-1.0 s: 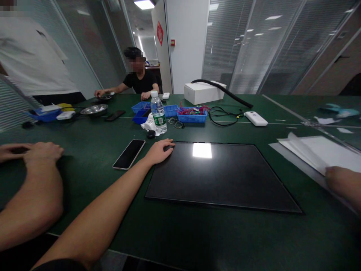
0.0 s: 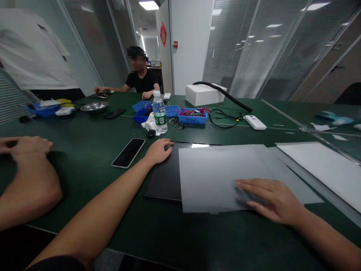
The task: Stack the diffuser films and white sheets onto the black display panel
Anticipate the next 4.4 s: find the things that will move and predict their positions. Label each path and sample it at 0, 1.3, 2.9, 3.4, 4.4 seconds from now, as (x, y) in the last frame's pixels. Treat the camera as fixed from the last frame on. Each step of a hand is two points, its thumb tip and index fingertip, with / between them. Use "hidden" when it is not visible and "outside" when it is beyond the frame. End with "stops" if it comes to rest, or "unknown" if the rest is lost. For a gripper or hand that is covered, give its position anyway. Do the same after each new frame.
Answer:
translucent diffuser film: (240, 178) (213, 174) stops
translucent diffuser film: (322, 187) (322, 187) (317, 179) (321, 158) (242, 177)
right hand: (251, 198)/(238, 186) (259, 178)/(249, 170) (298, 167)/(306, 173) (317, 165)/(323, 172) (262, 171)/(259, 167)

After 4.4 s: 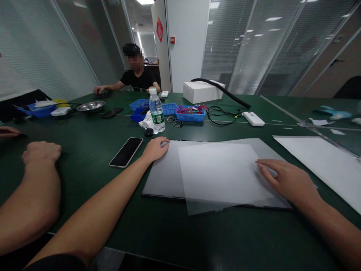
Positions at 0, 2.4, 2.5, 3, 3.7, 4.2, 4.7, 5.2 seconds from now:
translucent diffuser film: (240, 173) (211, 170) (211, 170) (211, 170) (211, 170) hidden hidden hidden
translucent diffuser film: (327, 164) hidden hidden (329, 156) (241, 173) (229, 169) (216, 171) (215, 173)

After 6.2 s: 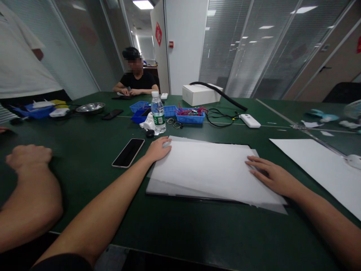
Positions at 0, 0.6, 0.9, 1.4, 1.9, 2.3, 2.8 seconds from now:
left hand: (170, 147)/(172, 141) (171, 149)/(172, 140) (171, 148)/(172, 139) (168, 143)/(168, 134) (166, 144)/(169, 136) (166, 145)/(167, 135) (166, 145)/(170, 141)
right hand: (252, 172)/(244, 163) (253, 172)/(245, 164) (253, 173)/(245, 164) (252, 175)/(243, 166) (251, 174)/(243, 165) (250, 175)/(243, 161) (247, 189)/(236, 167)

